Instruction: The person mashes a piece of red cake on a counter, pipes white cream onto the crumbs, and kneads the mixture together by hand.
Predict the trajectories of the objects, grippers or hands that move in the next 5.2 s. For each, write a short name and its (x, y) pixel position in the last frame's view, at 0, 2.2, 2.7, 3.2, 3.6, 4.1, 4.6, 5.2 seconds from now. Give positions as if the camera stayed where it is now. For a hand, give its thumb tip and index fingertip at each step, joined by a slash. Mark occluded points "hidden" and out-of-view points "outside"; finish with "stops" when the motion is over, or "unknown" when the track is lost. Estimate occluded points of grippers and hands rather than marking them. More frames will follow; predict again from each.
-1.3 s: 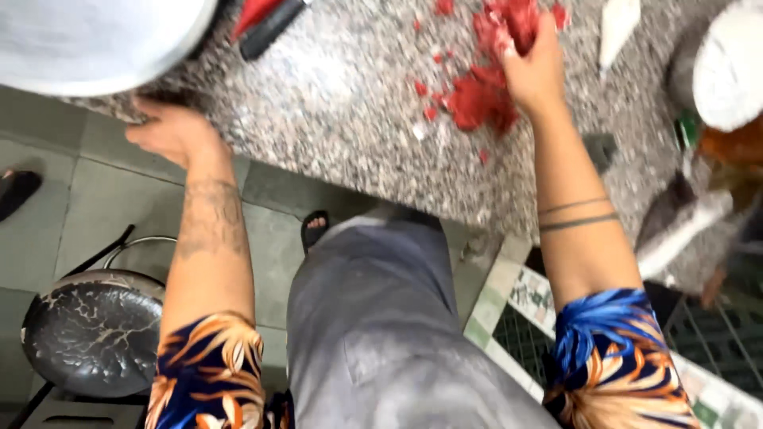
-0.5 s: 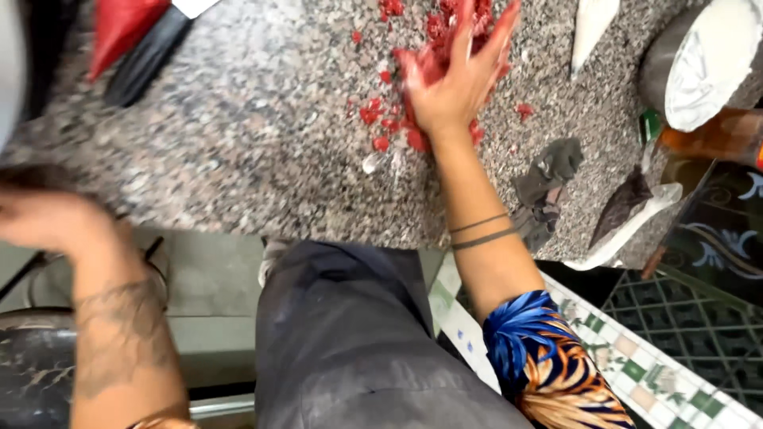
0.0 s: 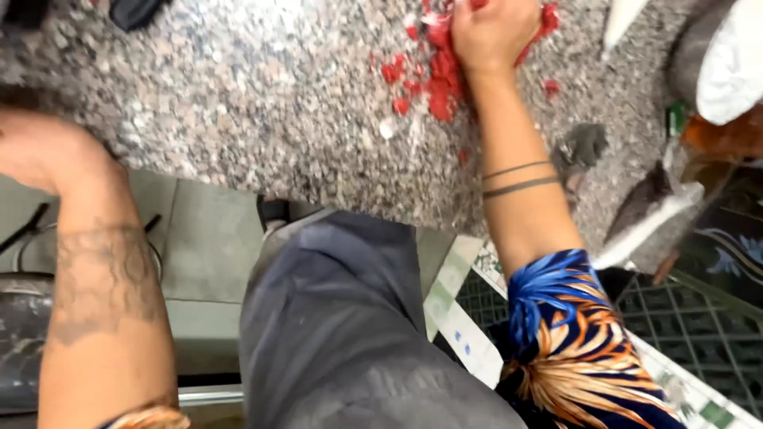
red cake mixture: hidden (436, 86) (424, 85) (414, 83) (400, 91) (414, 63) (425, 40) (429, 60)

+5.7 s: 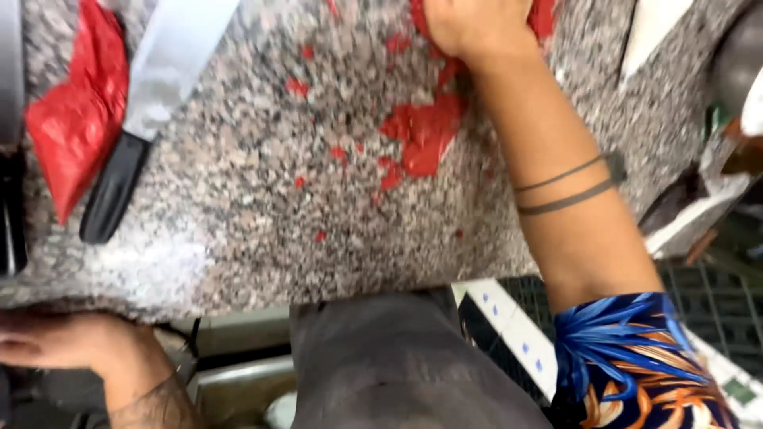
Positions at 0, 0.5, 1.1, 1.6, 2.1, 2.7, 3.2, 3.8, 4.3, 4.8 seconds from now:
red cake mixture: hidden hidden (426, 229) hidden hidden (437, 192) (464, 95) (426, 87) (379, 137) (374, 149)
left hand: outside outside/(13, 271) outside unknown

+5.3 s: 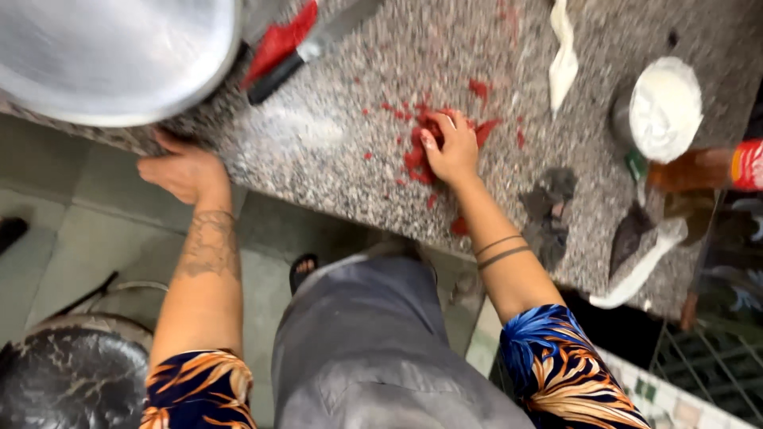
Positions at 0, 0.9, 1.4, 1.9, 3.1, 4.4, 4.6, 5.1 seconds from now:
red cake mixture: (432, 143) (423, 121) (407, 148) (478, 122) (447, 75) (426, 69) (444, 58) (442, 137)
left hand: (161, 131)/(155, 156) (150, 132)/(145, 158) (147, 132)/(145, 157) (141, 158)/(107, 166) (130, 166)/(118, 174) (116, 162)/(113, 166) (124, 143)/(125, 167) (122, 137)/(123, 162)
right hand: (423, 133)/(430, 118) (430, 104)/(437, 110) (390, 161)/(411, 129) (384, 66)/(395, 68) (444, 48)/(456, 55) (394, 50)/(403, 56) (484, 27)/(451, 37) (444, 129)/(461, 120)

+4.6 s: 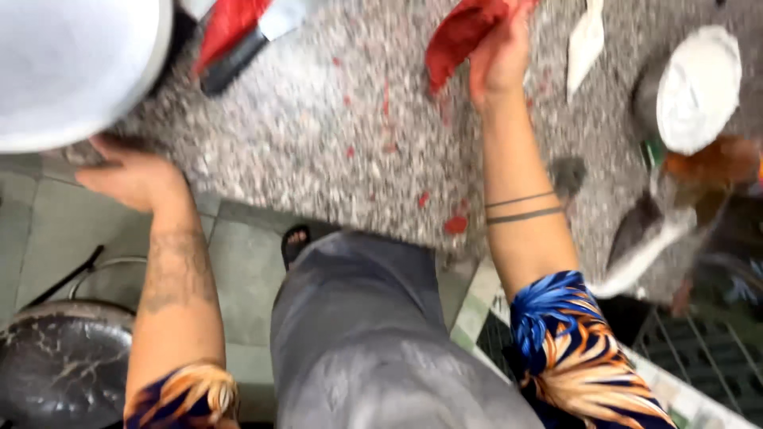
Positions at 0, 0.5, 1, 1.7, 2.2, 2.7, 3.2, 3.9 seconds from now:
red cake mixture: (465, 36) (455, 130) (433, 79) (441, 135) (422, 76) (466, 115) (439, 200) (532, 96)
right hand: outside/(475, 9) (458, 120)/(479, 111) (415, 53)/(425, 63) (436, 142)/(450, 118) (425, 53)/(441, 69) (482, 136)/(490, 119) (437, 210)/(456, 194) (586, 80)/(533, 85)

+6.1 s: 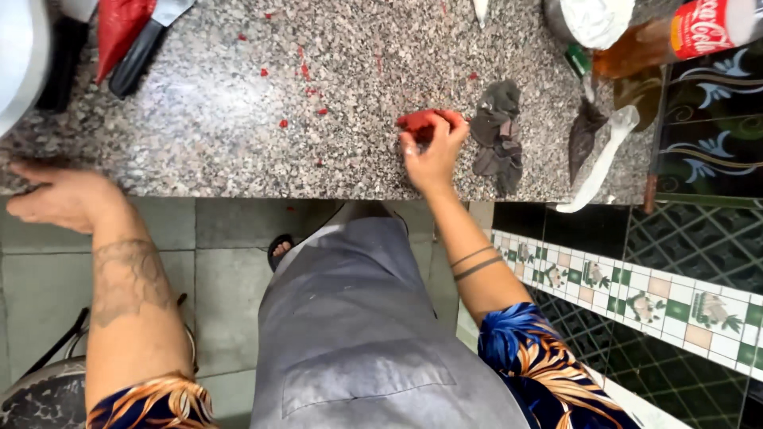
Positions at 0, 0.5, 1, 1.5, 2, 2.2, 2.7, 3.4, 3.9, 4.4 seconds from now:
red cake mixture: (423, 124) (416, 50) outside (438, 141) (420, 124) (415, 121) (422, 126) (430, 59) (468, 76) (429, 29)
crumpled grey cloth: (497, 135) (497, 135) (497, 135) (497, 135) (497, 135) (497, 135) (537, 140) (535, 127) stops

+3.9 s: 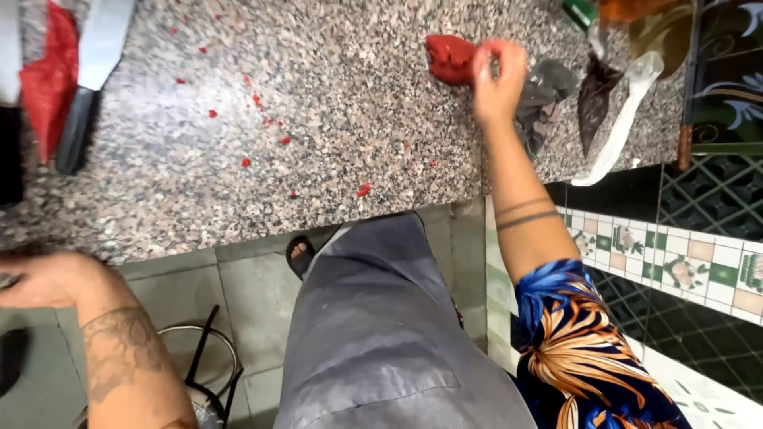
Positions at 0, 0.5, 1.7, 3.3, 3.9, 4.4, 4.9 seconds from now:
red cake mixture: (453, 60) (404, 9) (255, 100) outside (251, 58) (205, 12) outside
left hand: outside/(8, 279) (16, 285)/(24, 289) (3, 265)/outside outside outside (36, 263)/(20, 271) outside
right hand: (470, 59)/(478, 48) outside (228, 94)/(240, 87) outside (227, 88)/(239, 38) unknown

